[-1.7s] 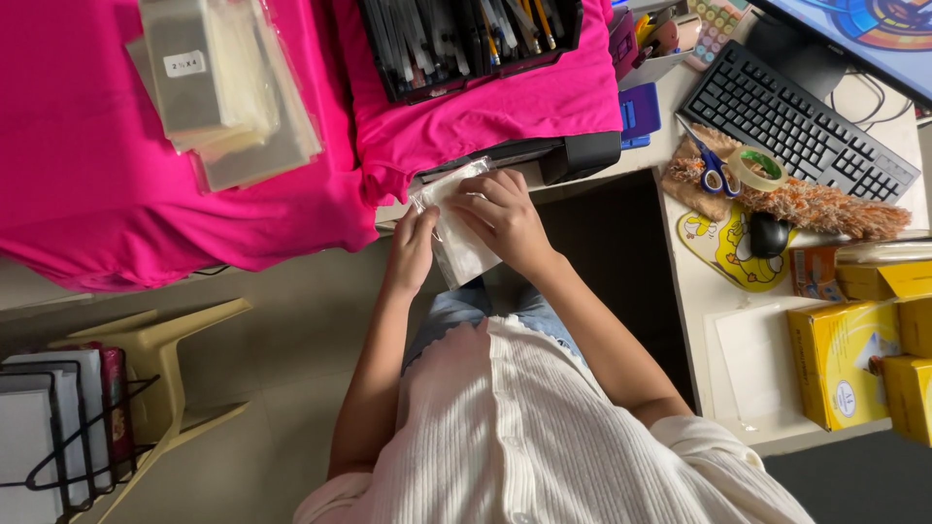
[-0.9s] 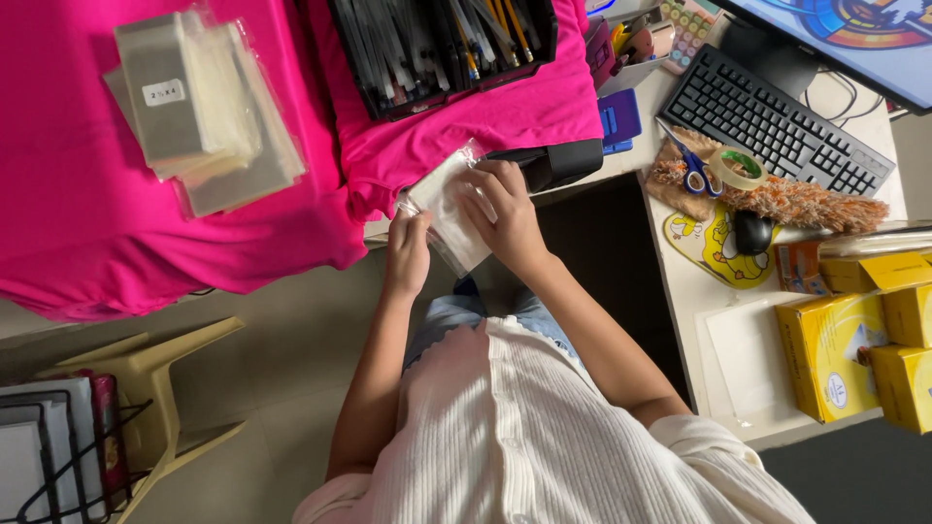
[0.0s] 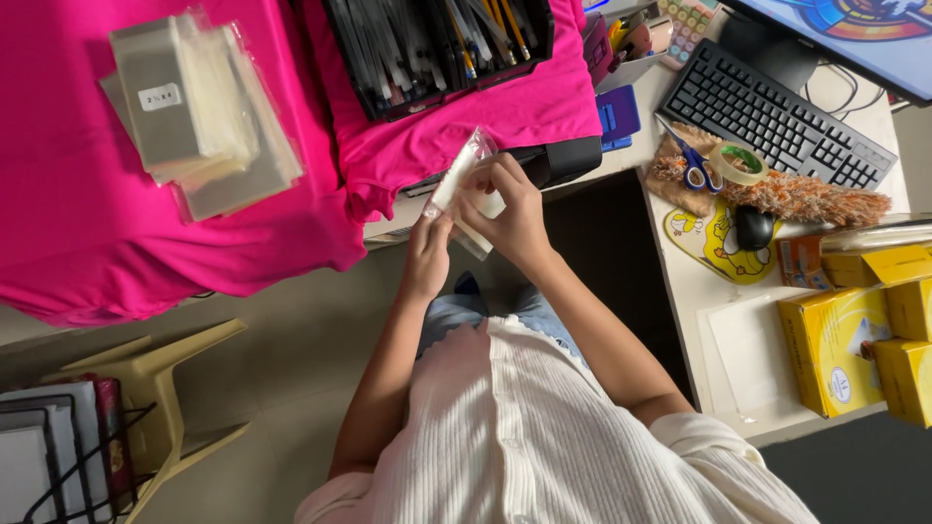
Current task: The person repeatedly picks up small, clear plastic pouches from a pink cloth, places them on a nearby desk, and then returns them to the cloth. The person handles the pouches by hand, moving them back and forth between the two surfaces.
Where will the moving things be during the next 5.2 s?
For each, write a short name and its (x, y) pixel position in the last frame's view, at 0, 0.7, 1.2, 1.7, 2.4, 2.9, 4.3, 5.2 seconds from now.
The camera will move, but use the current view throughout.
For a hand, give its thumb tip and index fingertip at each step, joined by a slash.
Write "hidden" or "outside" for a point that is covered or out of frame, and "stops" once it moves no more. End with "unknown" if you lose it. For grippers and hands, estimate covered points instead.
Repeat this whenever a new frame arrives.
small labelled pack of clear pouches: (463, 192) (461, 195) (469, 224) (473, 245) (474, 243) (476, 255) (494, 181) (469, 187)
left hand: (446, 215)/(454, 197) (440, 211)/(453, 201) (455, 211)/(449, 185) (453, 214)/(463, 212) (446, 202)/(450, 183) (468, 225)/(456, 223) (454, 236)/(476, 225) (457, 207)/(464, 184)
right hand: (462, 198)/(473, 184) (462, 209)/(471, 183) (484, 189)/(484, 154) (490, 174)/(488, 166) (483, 223)/(482, 207) (486, 226)/(489, 212) (488, 204)/(495, 205) (510, 198)/(517, 185)

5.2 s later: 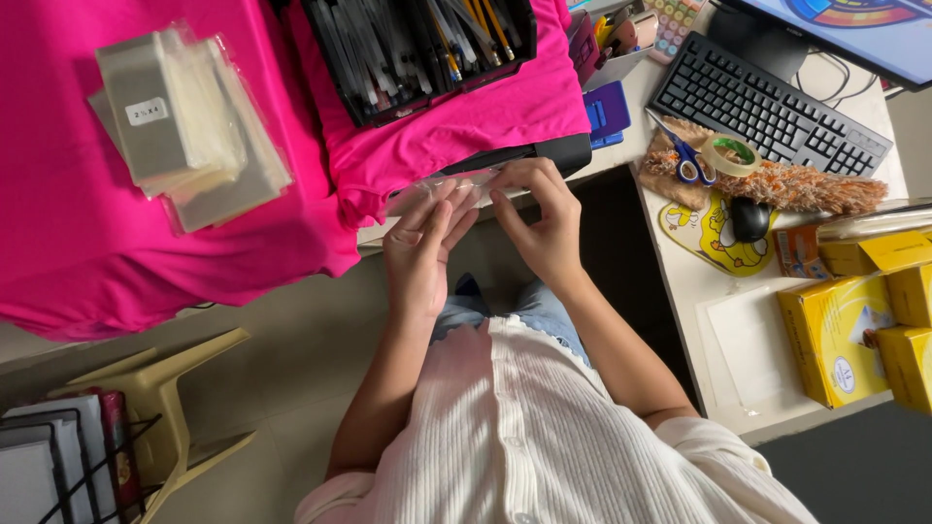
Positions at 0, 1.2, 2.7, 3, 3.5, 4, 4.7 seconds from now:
small labelled pack of clear pouches: (454, 186) (486, 263) (490, 257) (471, 265) (433, 264) (436, 256) (448, 242)
left hand: (443, 206)/(450, 183) (453, 224)/(451, 210) (449, 234)/(469, 222) (432, 256)/(443, 225) (400, 262)/(404, 232) (407, 253)/(411, 222) (419, 242)/(429, 207)
right hand: (496, 195)/(502, 182) (504, 215)/(493, 212) (491, 205)/(496, 199) (467, 216)/(463, 214) (444, 186)/(439, 191) (439, 219)/(446, 225) (462, 216)/(468, 210)

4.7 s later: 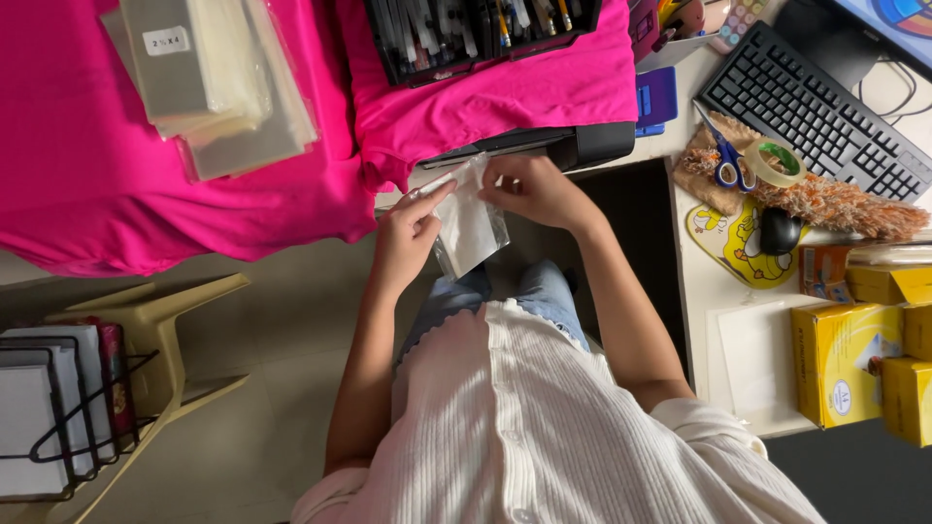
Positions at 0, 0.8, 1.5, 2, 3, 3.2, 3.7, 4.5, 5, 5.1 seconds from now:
small labelled pack of clear pouches: (465, 221) (471, 223) (477, 231) (479, 236) (482, 212) (496, 221) (532, 187) (342, 175) (185, 120) (176, 115)
left hand: (434, 217)/(449, 181) (441, 216)/(459, 176) (450, 220)/(464, 186) (445, 219)/(469, 182) (468, 213)/(486, 189) (481, 215)/(502, 194) (506, 181)/(499, 139) (288, 182)/(277, 166) (119, 99)/(119, 87) (116, 89)/(121, 84)
right hand: (484, 196)/(491, 190) (473, 212)/(478, 199) (475, 223)/(480, 208) (471, 214)/(487, 200) (480, 208)/(501, 130) (497, 213)/(506, 181) (557, 205)/(567, 145) (369, 136)/(351, 127) (215, 87)/(220, 97) (203, 82)/(206, 84)

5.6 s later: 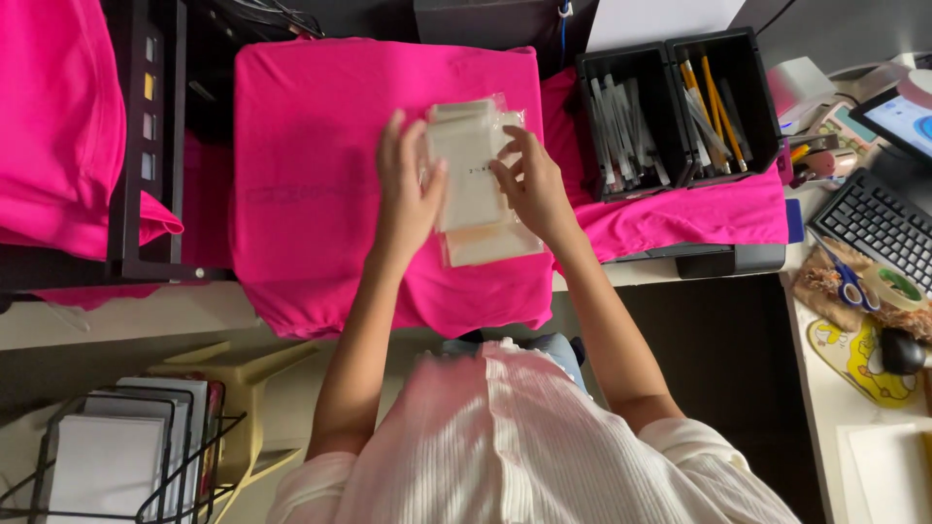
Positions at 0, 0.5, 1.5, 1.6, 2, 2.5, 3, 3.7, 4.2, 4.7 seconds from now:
small labelled pack of clear pouches: (467, 172) (466, 163) (461, 162) (452, 164) (441, 167) (461, 167) (470, 170) (328, 177) (327, 172) (350, 161)
small labelled stack of clear pouch packs: (462, 111) (462, 111) (459, 108) (451, 102) (438, 115) (459, 111) (464, 111) (324, 159) (319, 156) (317, 169)
left hand: (445, 161)/(420, 121) (481, 182)/(450, 126) (450, 185)/(418, 144) (448, 182)/(408, 139) (449, 197)/(398, 148) (457, 194)/(421, 148) (462, 189)/(426, 146) (332, 204)/(259, 161) (344, 195)/(267, 150) (346, 187)/(284, 155)
right hand: (493, 165)/(504, 130) (489, 191)/(502, 146) (473, 186)/(496, 151) (467, 192)/(494, 150) (459, 197)/(480, 159) (472, 184)/(504, 136) (483, 192)/(507, 138) (357, 206)/(364, 126) (355, 189)/(352, 142) (391, 117)/(383, 110)

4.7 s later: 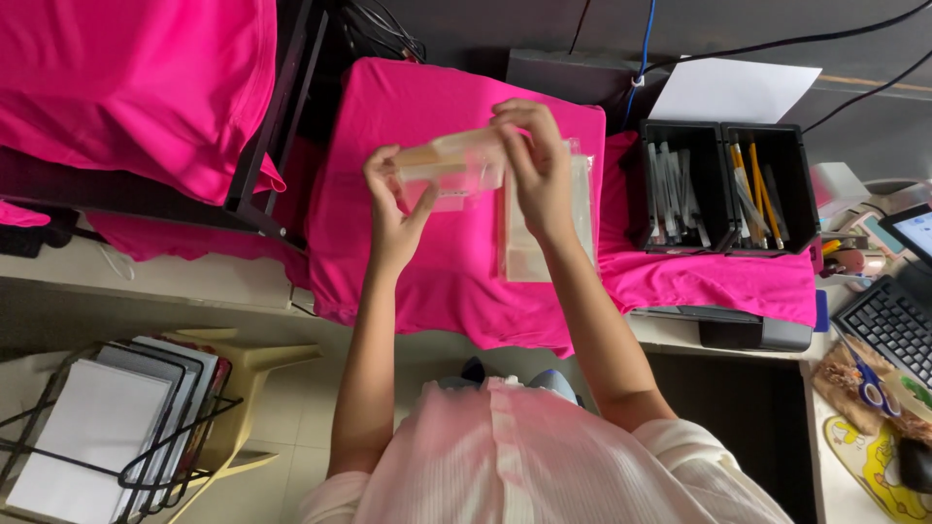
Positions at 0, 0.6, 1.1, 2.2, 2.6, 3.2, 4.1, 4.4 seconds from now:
small labelled pack of clear pouches: (451, 163) (468, 140) (434, 163) (405, 163) stops
medium labelled pack of clear pouches: (571, 201) (571, 201) (571, 201) (571, 201) (563, 190) (594, 205) (621, 192) (627, 160)
left hand: (436, 186)/(394, 148) (439, 184)/(401, 141) (429, 193)/(424, 163) (491, 188)/(480, 168) (544, 235)/(503, 196) (529, 200)/(529, 192) (532, 182)/(523, 172) (549, 189)/(535, 176)
right hand: (502, 131)/(496, 125) (520, 135)/(508, 130) (448, 199)/(462, 139) (559, 204)/(589, 178) (550, 232)/(602, 193) (600, 218)/(602, 211) (608, 200)/(609, 186) (608, 192)/(606, 182)

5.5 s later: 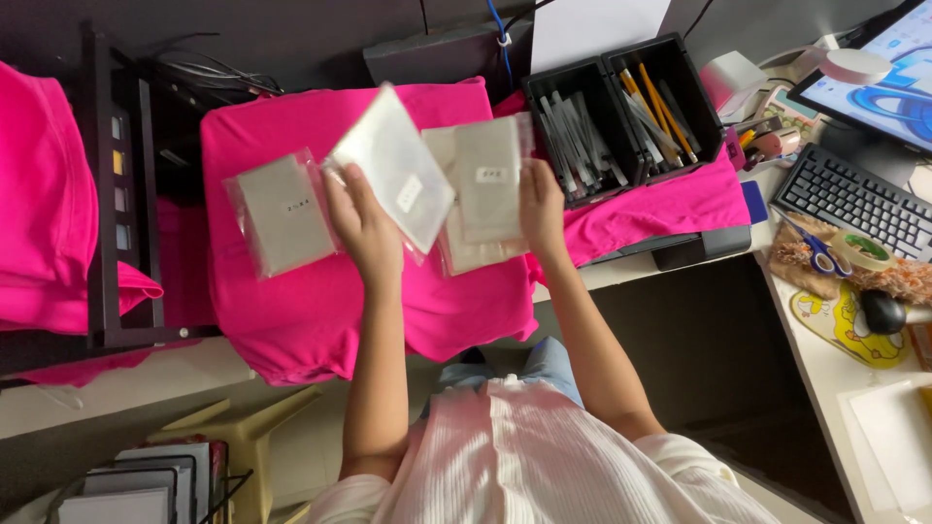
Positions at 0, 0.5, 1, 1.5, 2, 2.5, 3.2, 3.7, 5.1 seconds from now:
small labelled pack of clear pouches: (282, 213) (282, 213) (282, 213) (282, 213) (282, 213) (282, 213) (283, 213) (252, 218) (341, 234)
small labelled stack of clear pouch packs: (282, 213) (282, 213) (282, 213) (282, 213) (282, 213) (282, 213) (283, 213) (252, 218) (341, 234)
medium labelled pack of clear pouches: (491, 178) (577, 150) (481, 185) (470, 184) (456, 193) (458, 184) (369, 172) (317, 193) (397, 209)
long narrow pack of clear pouches: (446, 160) (446, 160) (446, 160) (442, 117) (499, 148) (514, 152) (321, 108) (270, 131) (398, 142)
wide labelled pack of clear pouches: (390, 172) (467, 203) (467, 231) (450, 227) (438, 170) (447, 163) (380, 221) (331, 241) (402, 251)
left hand: (352, 168)/(360, 157) (414, 166)/(425, 179) (449, 182)/(411, 162) (450, 176)/(422, 144) (474, 211)/(393, 166) (470, 209)/(442, 179) (275, 209)/(223, 203) (255, 209)/(242, 217) (656, 241)/(664, 226)
right hand: (524, 170)/(517, 168) (604, 163)/(592, 151) (496, 191)/(505, 166) (476, 201)/(488, 175) (464, 225)/(520, 147) (482, 220)/(492, 176) (403, 184)/(409, 142) (353, 200)/(364, 158) (663, 246)/(658, 218)

